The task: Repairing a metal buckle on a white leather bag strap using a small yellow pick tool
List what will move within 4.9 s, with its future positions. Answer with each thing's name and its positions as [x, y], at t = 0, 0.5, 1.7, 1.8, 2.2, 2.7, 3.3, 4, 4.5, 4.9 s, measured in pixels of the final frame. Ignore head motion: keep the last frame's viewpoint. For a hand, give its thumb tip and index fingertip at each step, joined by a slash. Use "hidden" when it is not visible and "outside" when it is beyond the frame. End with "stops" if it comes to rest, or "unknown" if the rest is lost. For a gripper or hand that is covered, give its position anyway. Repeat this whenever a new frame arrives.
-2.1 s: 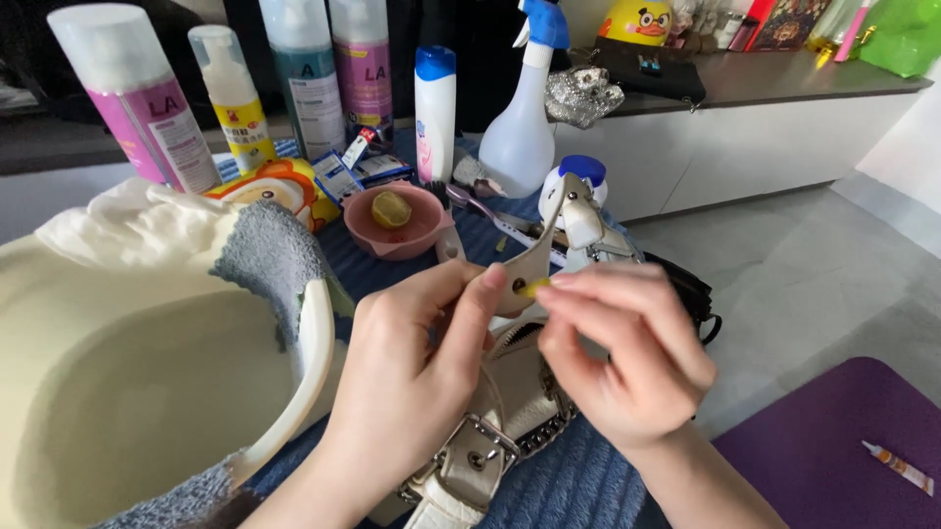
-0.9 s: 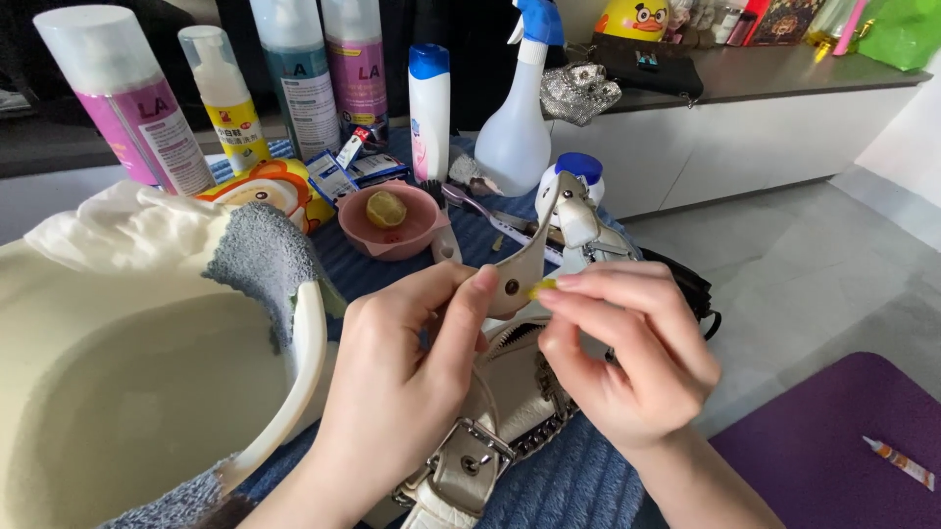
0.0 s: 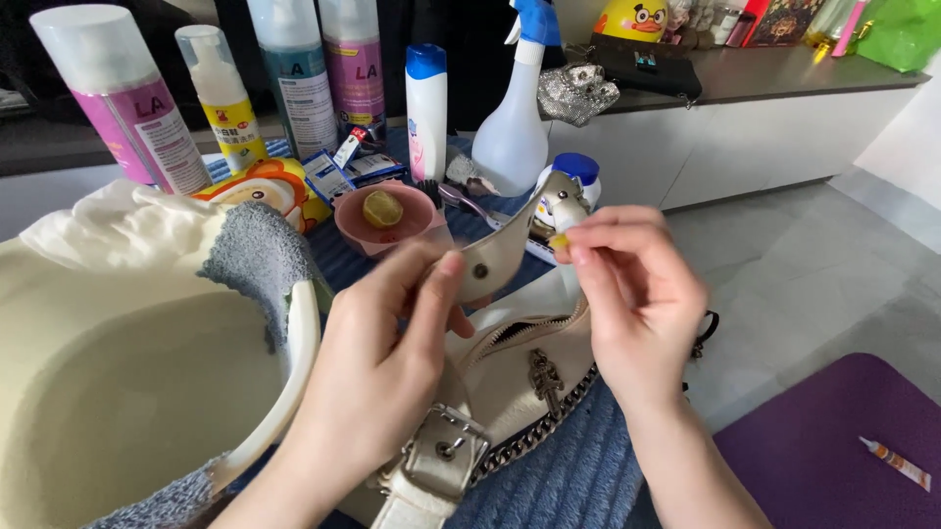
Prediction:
white leather bag with strap and chain: [500, 379] [516, 371] [494, 374] [494, 376] [509, 366] [507, 344] [520, 344] stops
small yellow pick: [559, 241] [562, 222] [528, 249] [527, 251] [533, 239] [511, 196] [509, 207] [494, 209] [498, 205] [498, 214]
left hand: [454, 261]/[473, 300] [442, 263]/[471, 261] [495, 276]/[466, 308] [507, 266]/[478, 296] [480, 215]/[483, 282] [477, 210]/[488, 247] [491, 231]/[505, 242] [484, 234]/[491, 255] [487, 244]/[497, 237] [487, 244]/[498, 242]
right hand: [580, 245]/[571, 243] [565, 236]/[559, 220] [541, 255]/[534, 248] [541, 259]/[532, 245] [537, 250]/[519, 211] [523, 202]/[525, 191] [534, 212]/[534, 206] [511, 250]/[513, 228] [522, 222]/[532, 213] [514, 231]/[547, 220]

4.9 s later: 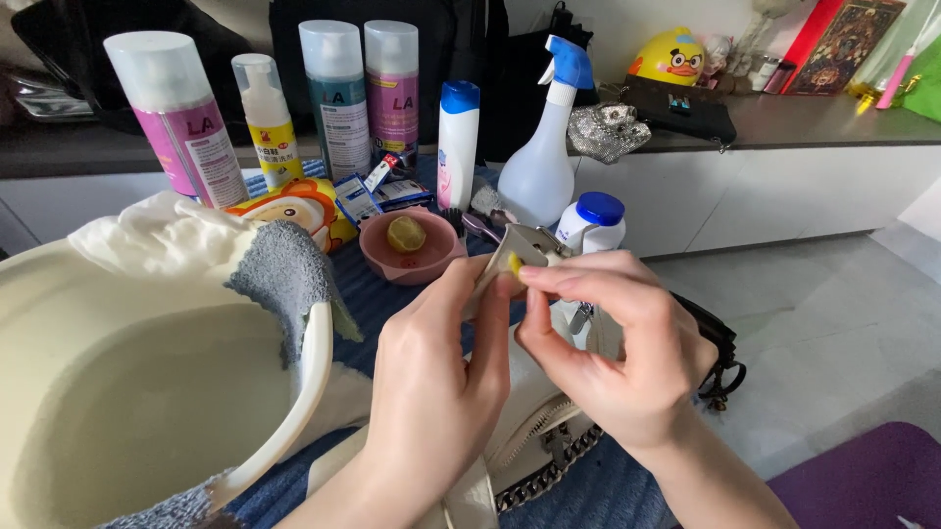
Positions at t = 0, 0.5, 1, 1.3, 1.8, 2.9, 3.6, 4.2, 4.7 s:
right hand: [530, 280]/[563, 274] [537, 277]/[576, 276] [528, 290]/[556, 296] [528, 285]/[551, 295] [539, 288]/[561, 296] [532, 302]/[561, 308] [534, 272]/[520, 261] [534, 274]/[528, 271] [537, 278]/[529, 275]

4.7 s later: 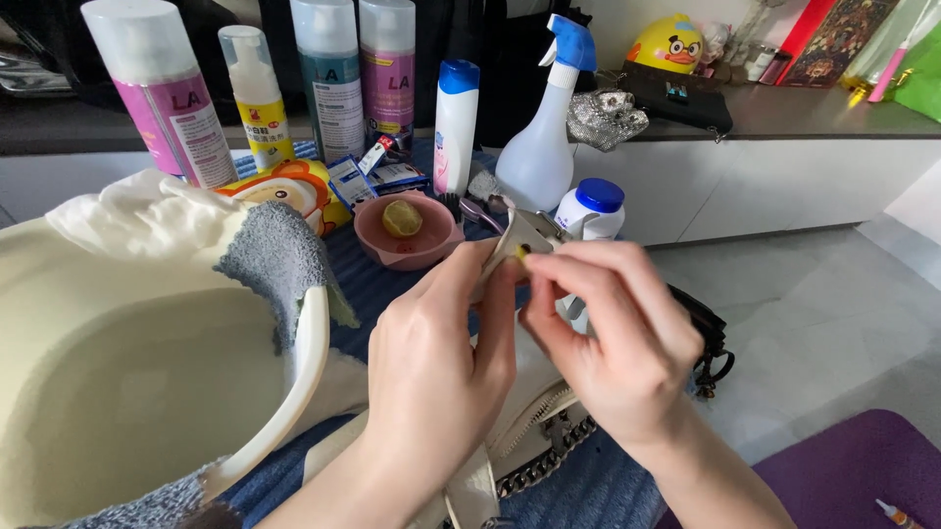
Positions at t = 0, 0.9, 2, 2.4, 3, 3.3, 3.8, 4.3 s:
small yellow pick: [520, 254] [522, 262] [531, 258] [570, 238] [554, 242] [562, 234] [597, 224] [547, 247]
left hand: [501, 275]/[511, 280] [503, 277]/[509, 279] [503, 283]/[513, 274] [544, 283]/[511, 274] [469, 271]/[481, 296] [506, 281]/[501, 282] [526, 276]/[538, 283] [519, 273]/[531, 279]
right hand: [545, 260]/[537, 257] [551, 259]/[538, 258] [559, 249]/[546, 246] [589, 241]/[584, 238] [569, 244]/[558, 238] [578, 236]/[561, 223] [611, 222]/[606, 213] [570, 256]/[578, 251]

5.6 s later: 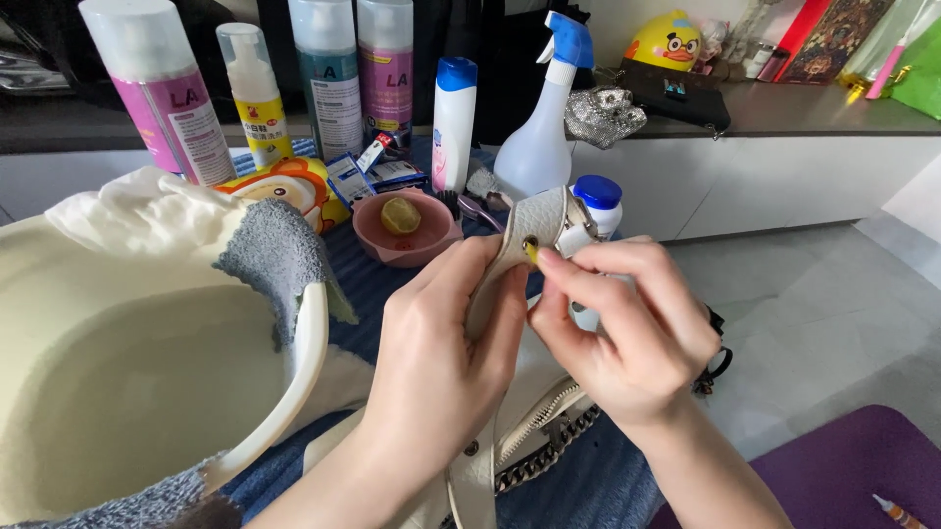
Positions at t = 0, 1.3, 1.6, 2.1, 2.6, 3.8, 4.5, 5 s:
left hand: [515, 277]/[513, 289] [516, 276]/[514, 291] [515, 277]/[506, 299] [513, 280]/[505, 305] [518, 278]/[513, 293] [522, 281]/[513, 295] [517, 281]/[518, 296] [517, 277]/[500, 309]
right hand: [560, 262]/[549, 256] [571, 250]/[553, 251] [567, 250]/[550, 251] [551, 265]/[540, 254] [571, 245]/[556, 238] [567, 262]/[556, 254] [564, 251]/[547, 236] [556, 250]/[550, 255]

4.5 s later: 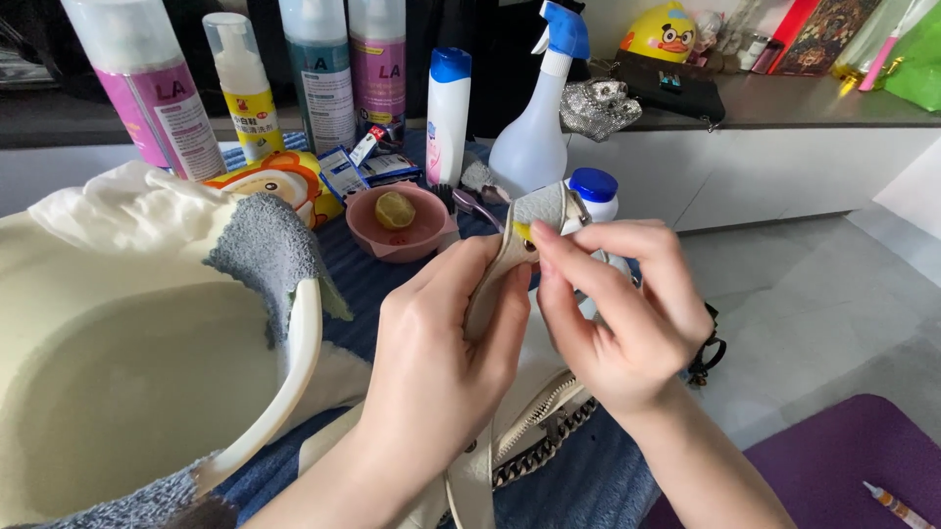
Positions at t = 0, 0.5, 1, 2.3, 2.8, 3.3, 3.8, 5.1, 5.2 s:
white leather bag with strap and chain: [532, 367] [529, 369] [527, 369] [480, 397] [500, 432] [490, 409] [477, 372] [470, 376] [470, 377]
small yellow pick: [522, 231] [523, 245] [522, 248] [538, 347] [639, 215] [580, 189] [524, 165] [477, 229] [479, 231]
left hand: [514, 275]/[516, 290] [515, 271]/[498, 303] [509, 275]/[501, 298] [525, 17]/[515, 148] [508, 252]/[501, 300] [566, 269]/[542, 271] [479, 233]/[476, 226] [459, 225]/[472, 227] [463, 228]/[475, 227]
right hand: [562, 244]/[545, 229] [554, 243]/[548, 248] [548, 245]/[546, 250] [543, 360]/[533, 346] [624, 217]/[606, 223] [512, 183]/[497, 201] [536, 177]/[521, 173] [481, 231]/[476, 213] [482, 231]/[478, 213]

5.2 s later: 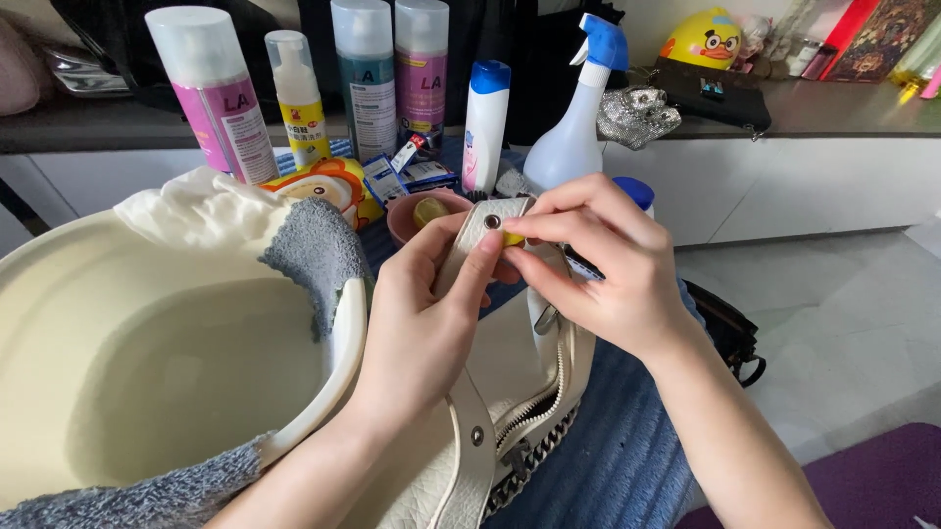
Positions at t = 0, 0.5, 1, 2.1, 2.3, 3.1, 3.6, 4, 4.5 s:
left hand: [498, 235]/[509, 234] [511, 251]/[492, 284] [509, 255]/[495, 280] [508, 268]/[488, 297] [512, 263]/[498, 286] [508, 270]/[488, 302] [516, 267]/[507, 283] [507, 270]/[500, 287] [515, 268]/[494, 296]
right hand: [516, 239]/[513, 222] [531, 222]/[536, 222] [527, 243]/[527, 233] [522, 251]/[527, 246] [532, 249]/[538, 257] [528, 255]/[531, 255] [539, 237]/[543, 246] [525, 250]/[532, 255] [539, 251]/[544, 261]

